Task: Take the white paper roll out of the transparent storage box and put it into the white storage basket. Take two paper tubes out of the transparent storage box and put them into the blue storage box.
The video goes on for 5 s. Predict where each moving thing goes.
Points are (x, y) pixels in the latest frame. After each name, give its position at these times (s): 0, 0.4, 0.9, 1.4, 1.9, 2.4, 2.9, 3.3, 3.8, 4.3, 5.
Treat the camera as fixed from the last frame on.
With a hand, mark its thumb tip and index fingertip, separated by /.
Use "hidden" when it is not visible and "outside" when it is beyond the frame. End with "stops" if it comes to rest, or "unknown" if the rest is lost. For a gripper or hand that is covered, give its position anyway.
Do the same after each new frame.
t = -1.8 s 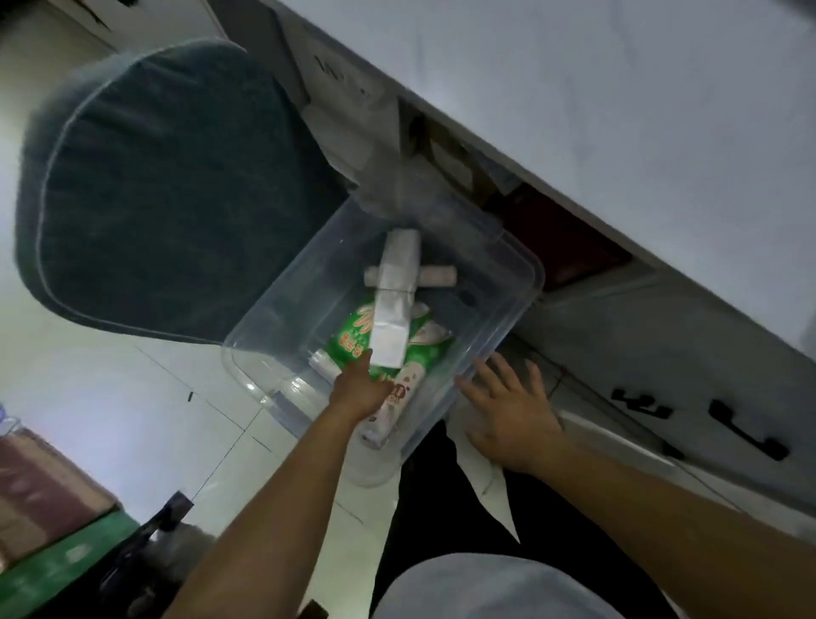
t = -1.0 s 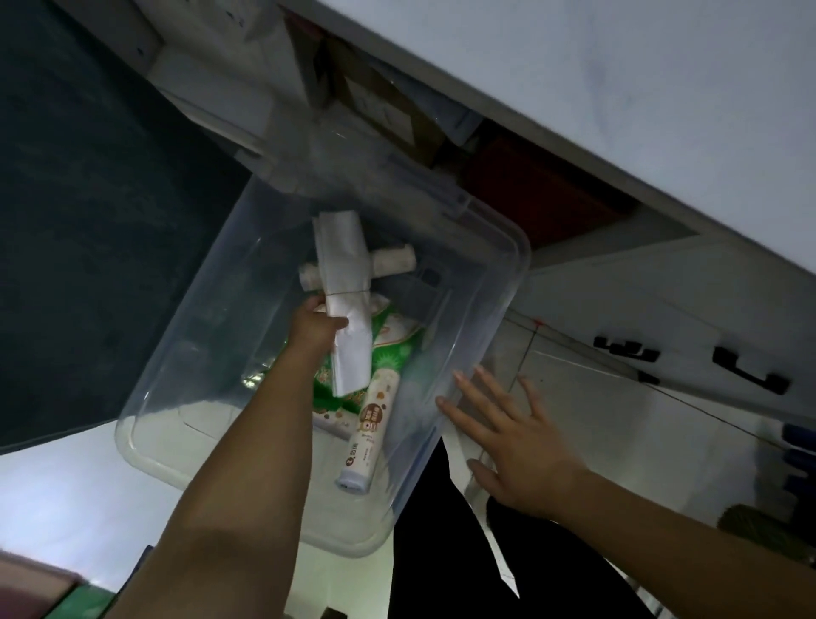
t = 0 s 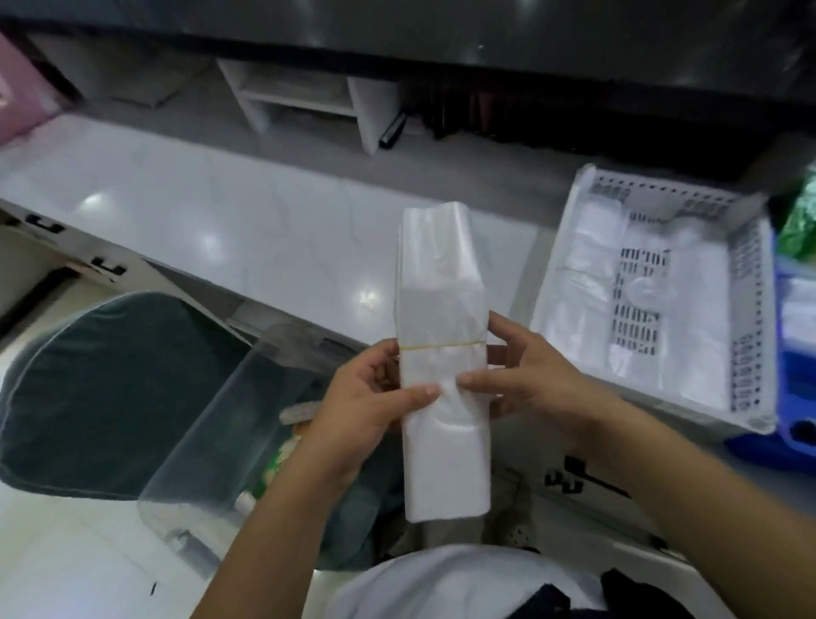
white paper roll with rubber band: (444, 360) (577, 332) (613, 240) (583, 280) (575, 289) (585, 280) (583, 272) stops
printed paper tube: (298, 522) (298, 522) (298, 522) (298, 522) (298, 522) (298, 522) (298, 522) (298, 522) (298, 522) (298, 522) (283, 510)
left hand: (437, 391)/(425, 347) (578, 244)/(572, 236) (623, 165)/(621, 145) (616, 219)/(638, 181) (638, 227)/(646, 210) (632, 204)/(628, 185) (402, 425)/(364, 384) (305, 610)/(267, 566) outside (274, 543)/(264, 521) (290, 521)/(282, 515)
right hand: (459, 387)/(445, 323) (620, 345)/(608, 261) (628, 288)/(651, 247) (586, 313)/(600, 299) (561, 333)/(583, 290) (574, 340)/(579, 308) (501, 445)/(478, 363) (372, 580)/(368, 506) (304, 604)/(309, 536) (334, 513)/(326, 479) (305, 469)/(305, 450)

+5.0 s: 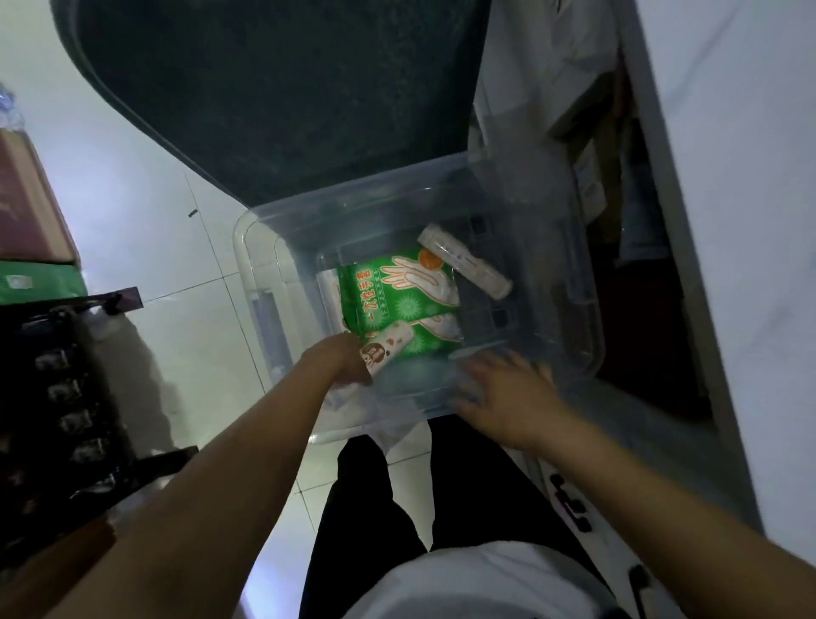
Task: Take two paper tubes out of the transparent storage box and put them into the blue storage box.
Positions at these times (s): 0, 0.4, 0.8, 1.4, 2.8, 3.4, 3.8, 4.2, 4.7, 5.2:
printed paper tube: (370, 357) (345, 339) (357, 337) (325, 369) outside outside outside outside outside outside
printed paper tube: (465, 262) (447, 252) (446, 257) (397, 300) outside outside outside outside outside outside
left hand: (373, 385)/(363, 355) (376, 370)/(349, 335) (387, 360)/(359, 330) (348, 399)/(336, 364) outside outside outside outside outside outside
right hand: (448, 403)/(452, 357) (440, 275)/(445, 222) (453, 269)/(442, 231) (413, 327)/(392, 269) outside unknown

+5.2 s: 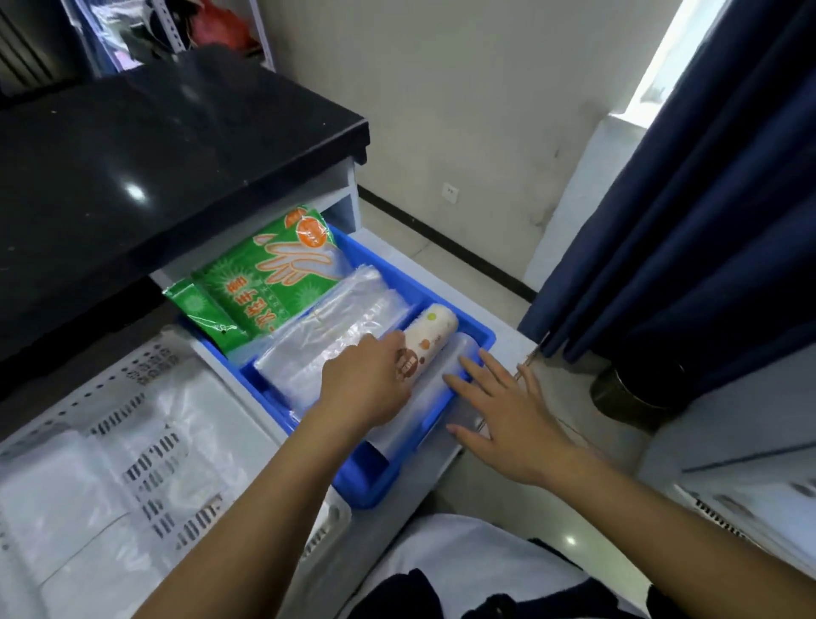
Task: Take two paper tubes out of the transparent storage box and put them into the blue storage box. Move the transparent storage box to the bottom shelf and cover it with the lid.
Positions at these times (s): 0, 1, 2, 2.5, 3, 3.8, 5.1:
left hand: (406, 375)/(401, 338) (384, 406)/(305, 356) (381, 491)/(301, 473) (394, 517)/(295, 487) outside outside unknown
right hand: (449, 421)/(445, 369) (470, 415)/(452, 333) (439, 409)/(423, 339) (467, 446)/(437, 357) outside outside outside

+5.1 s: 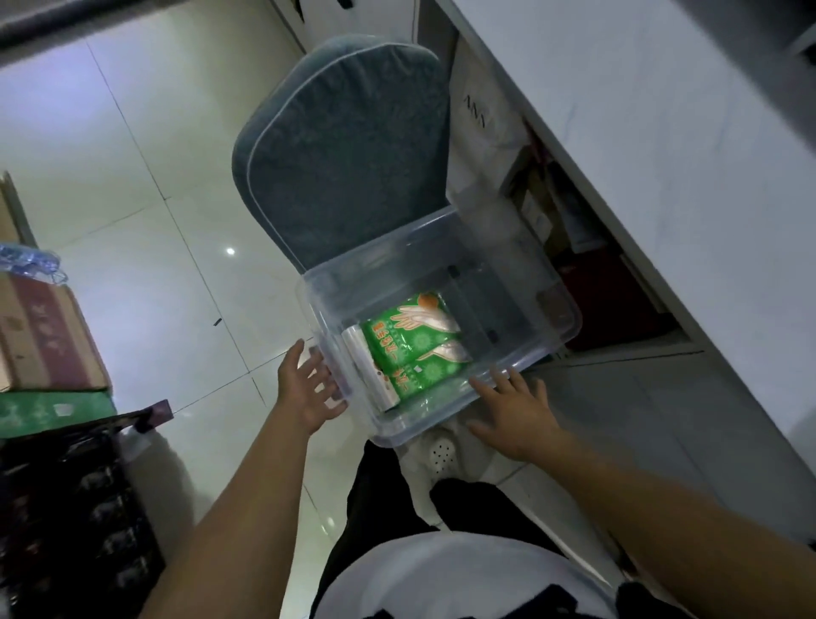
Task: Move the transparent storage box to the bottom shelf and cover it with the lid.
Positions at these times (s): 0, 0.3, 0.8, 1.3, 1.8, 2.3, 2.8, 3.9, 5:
transparent storage box: (436, 319) (376, 366) (359, 375) (452, 405) (581, 601) outside outside outside outside
left hand: (309, 342)/(333, 351) (227, 394)/(255, 404) (206, 364)/(226, 377) (366, 304)/(365, 325) (700, 532)/(644, 531) outside outside outside outside
right hand: (466, 421)/(470, 374) (435, 331)/(449, 294) (483, 271)/(460, 311) (675, 479)/(605, 479) outside outside outside outside outside

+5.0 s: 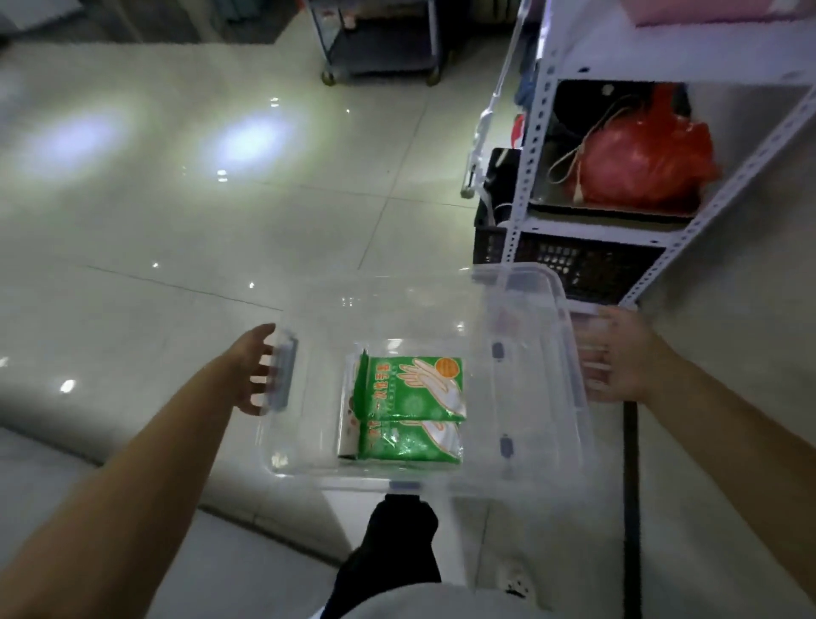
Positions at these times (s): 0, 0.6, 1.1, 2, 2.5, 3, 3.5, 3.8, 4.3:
transparent storage box: (425, 380) (334, 139) (397, 66) (426, 96) (429, 162) (443, 188) stops
transparent plastic lid: hidden hidden hidden (540, 174) (540, 174) (540, 174) (540, 174) (539, 184) (512, 152)
left hand: (277, 329)/(288, 361) (240, 103)/(250, 129) (345, 24)/(346, 44) (452, 68)/(448, 76) (462, 136)/(457, 143) (458, 168)/(474, 162) (469, 168)/(487, 158) (506, 159)/(522, 151) (482, 134)/(491, 132)
right hand: (582, 309)/(571, 334) (441, 79)/(431, 105) (484, 56)/(472, 77) (424, 127)/(417, 136) (422, 193)/(420, 201) (433, 210)/(442, 225) (429, 215)/(440, 227) stops

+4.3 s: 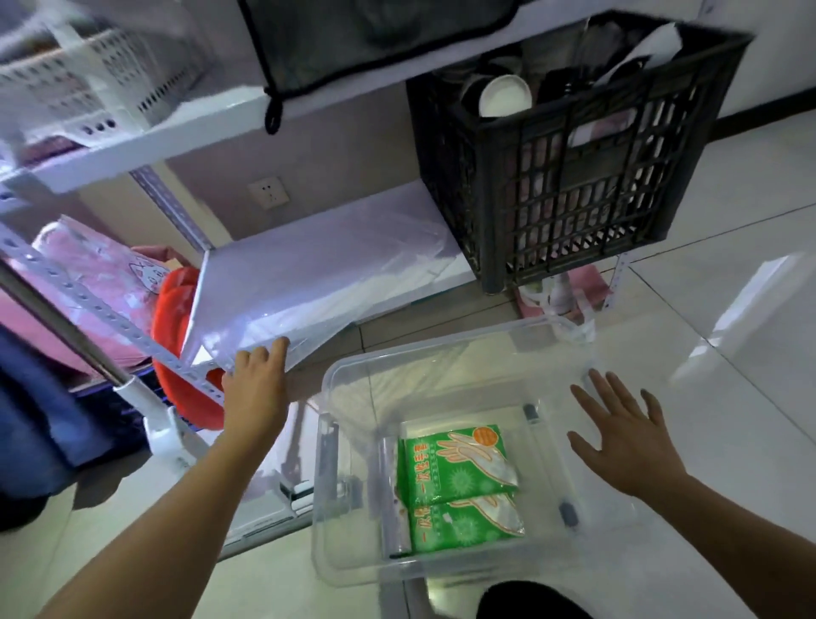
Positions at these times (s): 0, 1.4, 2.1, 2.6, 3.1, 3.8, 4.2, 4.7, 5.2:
transparent plastic lid: (338, 283) (473, 422) (470, 431) (488, 437) (485, 432) (442, 437) (449, 439) (459, 438) (461, 437)
left hand: (272, 383)/(277, 348) (334, 405)/(327, 372) (323, 413)/(299, 405) (330, 446)/(325, 453) (349, 431)/(316, 403) (477, 489)/(469, 434) (479, 488)/(471, 433) (477, 491)/(471, 433) (310, 562)/(320, 544)
right hand: (572, 431)/(578, 391) (591, 331)/(601, 313) (450, 394)/(452, 349) (360, 489)/(366, 434) (361, 481)/(366, 432) (618, 356)/(609, 395) (591, 385)/(615, 387) (585, 388)/(612, 388) (676, 493)/(659, 480)

